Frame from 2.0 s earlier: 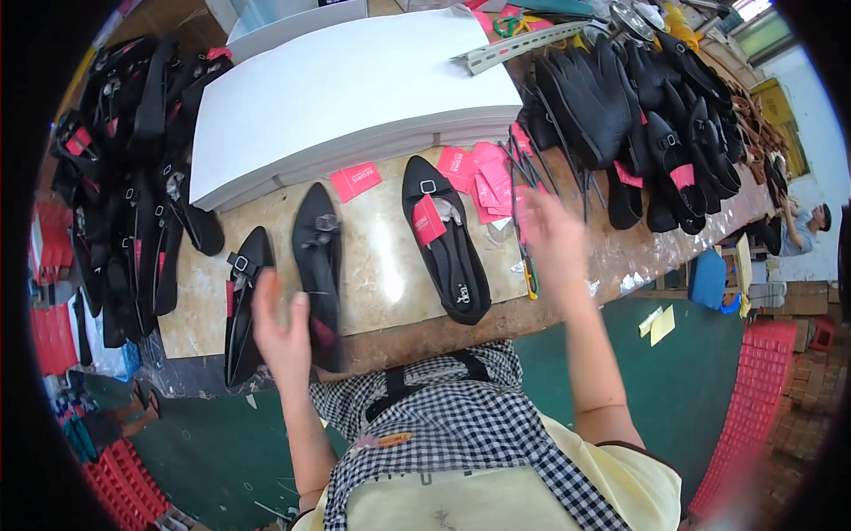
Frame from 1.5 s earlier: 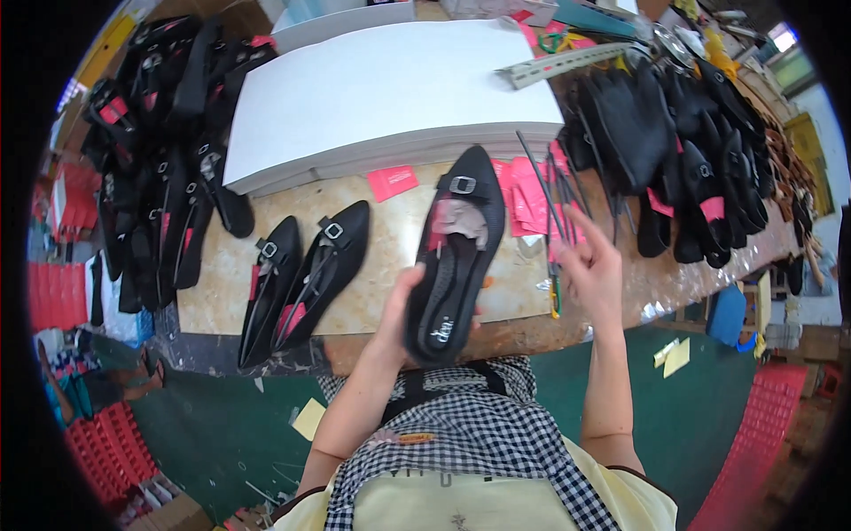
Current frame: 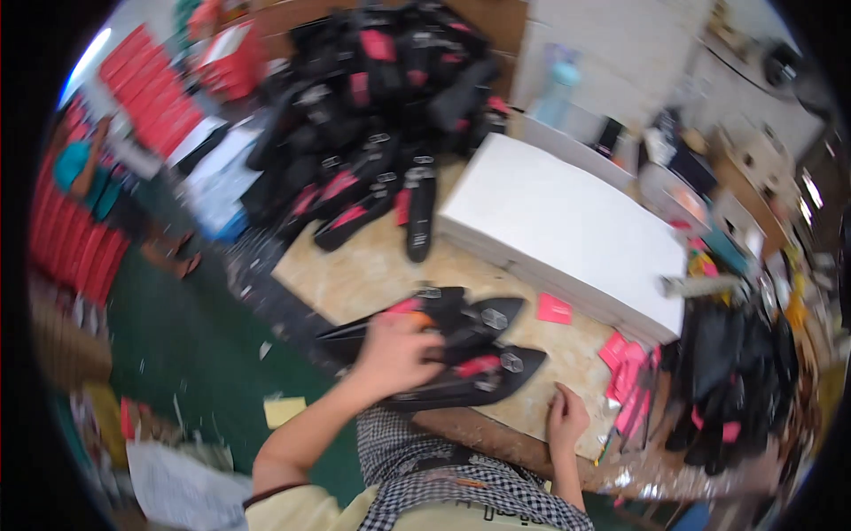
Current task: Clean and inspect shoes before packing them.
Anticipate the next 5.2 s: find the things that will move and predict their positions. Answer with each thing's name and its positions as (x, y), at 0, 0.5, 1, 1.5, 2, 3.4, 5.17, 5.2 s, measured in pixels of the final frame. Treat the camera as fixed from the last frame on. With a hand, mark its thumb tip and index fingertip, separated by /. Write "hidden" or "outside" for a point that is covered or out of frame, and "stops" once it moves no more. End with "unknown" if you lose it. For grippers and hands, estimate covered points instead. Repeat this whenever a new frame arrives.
black buckled flat shoe: hidden hidden hidden (770, 347) (611, 351) (487, 362) stops
black buckled flat shoe: hidden hidden hidden hidden hidden (566, 389) (560, 412) (566, 394)
right hand: (561, 396)/(560, 385) (544, 397)/(546, 390) (735, 349)/(747, 344) (764, 359)/(780, 343) (746, 451)/(759, 440) (535, 456)/(547, 453) (567, 370)/(586, 345) (568, 380)/(586, 354)

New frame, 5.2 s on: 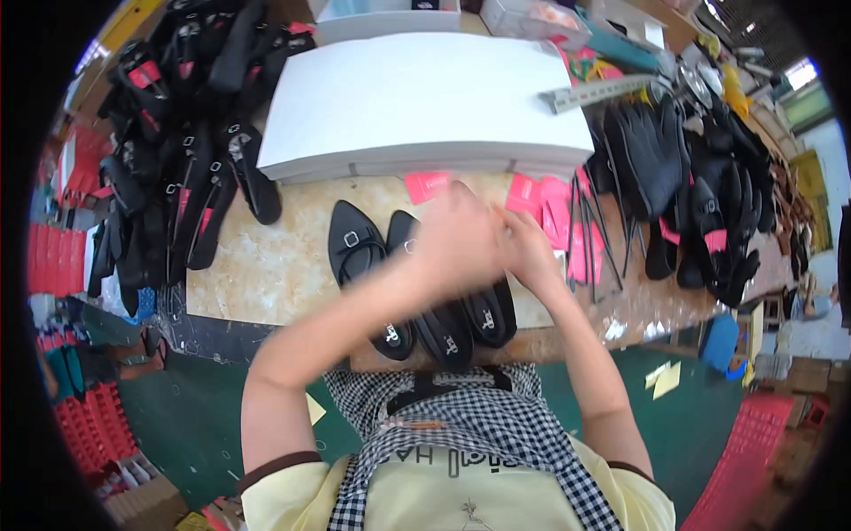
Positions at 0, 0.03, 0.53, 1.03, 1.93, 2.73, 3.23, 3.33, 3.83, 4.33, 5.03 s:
black buckled flat shoe: (366, 272) (366, 272) (366, 272) (366, 272) (366, 272) (366, 272) (366, 272) (347, 288) stops
black buckled flat shoe: (432, 308) (432, 308) (432, 308) (424, 308) (420, 286) stops
black buckled flat shoe: (487, 295) (480, 272) (450, 221) (450, 221) (467, 264) stops
white stuffing paper: hidden hidden (508, 243) (445, 249) (405, 255) stops
white stuffing paper: hidden hidden hidden hidden hidden (479, 275) (363, 298) (376, 241) (343, 276) (339, 270) (339, 270)
smartphone in pale case: (425, 4) (425, 4) (425, 4) (425, 4) (425, 4) (425, 4) (425, 4) (425, 4) (425, 4) (425, 4) (502, 5)
left hand: (494, 273)/(474, 256) (475, 194)/(463, 164) (518, 336)/(519, 318) (425, 293)/(423, 270) (432, 139)/(415, 115) (506, 379)/(509, 359) (339, 274)/(357, 245) (379, 314)/(380, 301) (425, 340)/(409, 346) (332, 317)/(328, 317) (315, 314)/(315, 324)
right hand: (478, 242)/(488, 204) (485, 252)/(492, 214) (548, 240)/(516, 229) (445, 264)/(440, 227) (446, 278)/(444, 242) (556, 240)/(519, 229) (383, 306)/(361, 256) (379, 277)/(369, 236) (353, 272)/(343, 229) (421, 18)/(428, 9) outside

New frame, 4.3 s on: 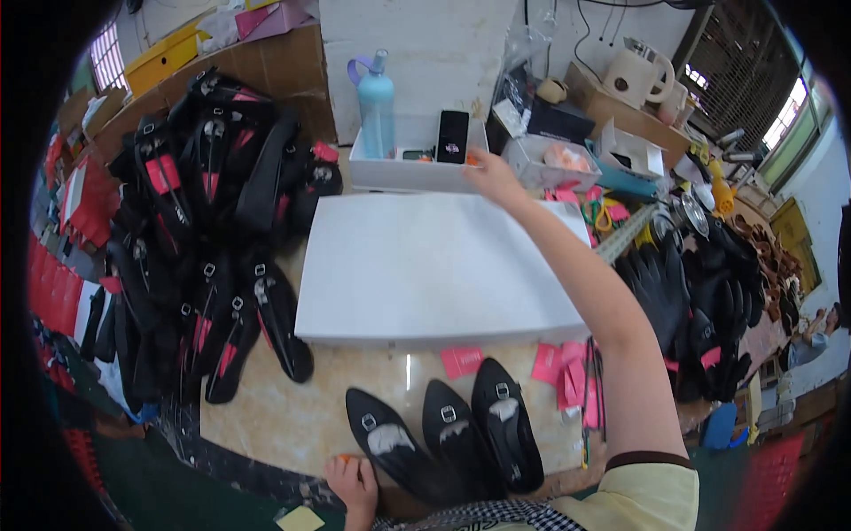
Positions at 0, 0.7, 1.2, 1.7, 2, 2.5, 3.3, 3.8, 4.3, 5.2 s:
black buckled flat shoe: (402, 449) (402, 449) (402, 449) (397, 446) (369, 461) (391, 465) (382, 462) (379, 459) (373, 458) (364, 456)
white stuffing paper: (388, 438) (388, 438) (388, 438) (388, 438) (354, 440) (396, 450) (389, 446) (388, 445) (384, 447) (372, 446)
smartphone in pale case: (452, 137) (539, 169) (606, 421) (574, 388) stops
left hand: (366, 463)/(361, 461) (348, 458)/(346, 466) (330, 441)/(326, 449) (361, 446)/(335, 430) (332, 455)/(331, 436) (333, 460)/(372, 450) (330, 457)/(370, 448) (330, 458)/(370, 447) (329, 459)/(370, 448) (335, 466)/(369, 450)
right hand: (461, 174)/(465, 161) (554, 133)/(555, 125) (623, 414)/(622, 408) (583, 384)/(588, 375) (596, 398)/(604, 383) unknown

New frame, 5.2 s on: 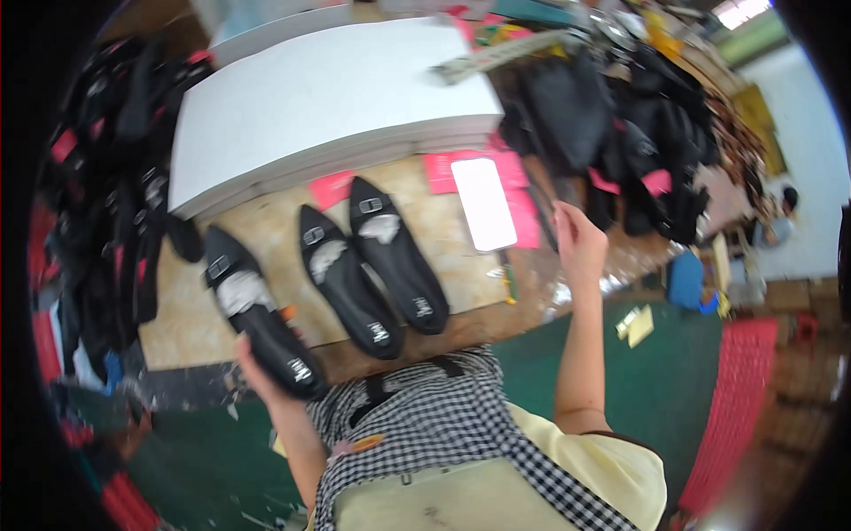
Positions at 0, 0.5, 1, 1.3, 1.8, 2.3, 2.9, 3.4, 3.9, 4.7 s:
black buckled flat shoe: (261, 316) (260, 304) (291, 264) (275, 277) (285, 290) (224, 330) stops
black buckled flat shoe: (348, 283) (348, 283) (348, 283) (348, 283) (348, 283) (348, 283) (309, 265) (291, 271) (309, 280) (269, 324)
thin black plastic stick: hidden (561, 217) (376, 277) (308, 274) (296, 287) (262, 314) (224, 345) stops
thin black plastic stick: hidden hidden hidden hidden hidden (552, 209) (369, 260) (315, 272) (315, 277) (274, 344)
white stuffing paper: (326, 259) (326, 259) (326, 259) (326, 259) (326, 259) (326, 259) (291, 232) (276, 240) (290, 248) hidden
white stuffing paper: (243, 292) (248, 280) (264, 248) (250, 267) (265, 269) hidden hidden (217, 314) stops
left hand: (237, 334)/(272, 311) (231, 324)/(266, 300) (256, 294)/(293, 265) (244, 310)/(281, 276) (263, 321)/(295, 295) (267, 311)/(243, 291) (292, 292)/(325, 276) (264, 307)/(301, 277) (286, 318)/(317, 288) (369, 277)/(358, 243)
right hand: (562, 214)/(561, 205) (571, 237)/(580, 234) (414, 330)/(397, 288) (340, 323)/(325, 294) (311, 333)/(299, 300) (561, 232)/(569, 227) (419, 318)/(401, 270) (353, 321)/(342, 295) (334, 324)/(325, 290) (593, 263)/(600, 247)

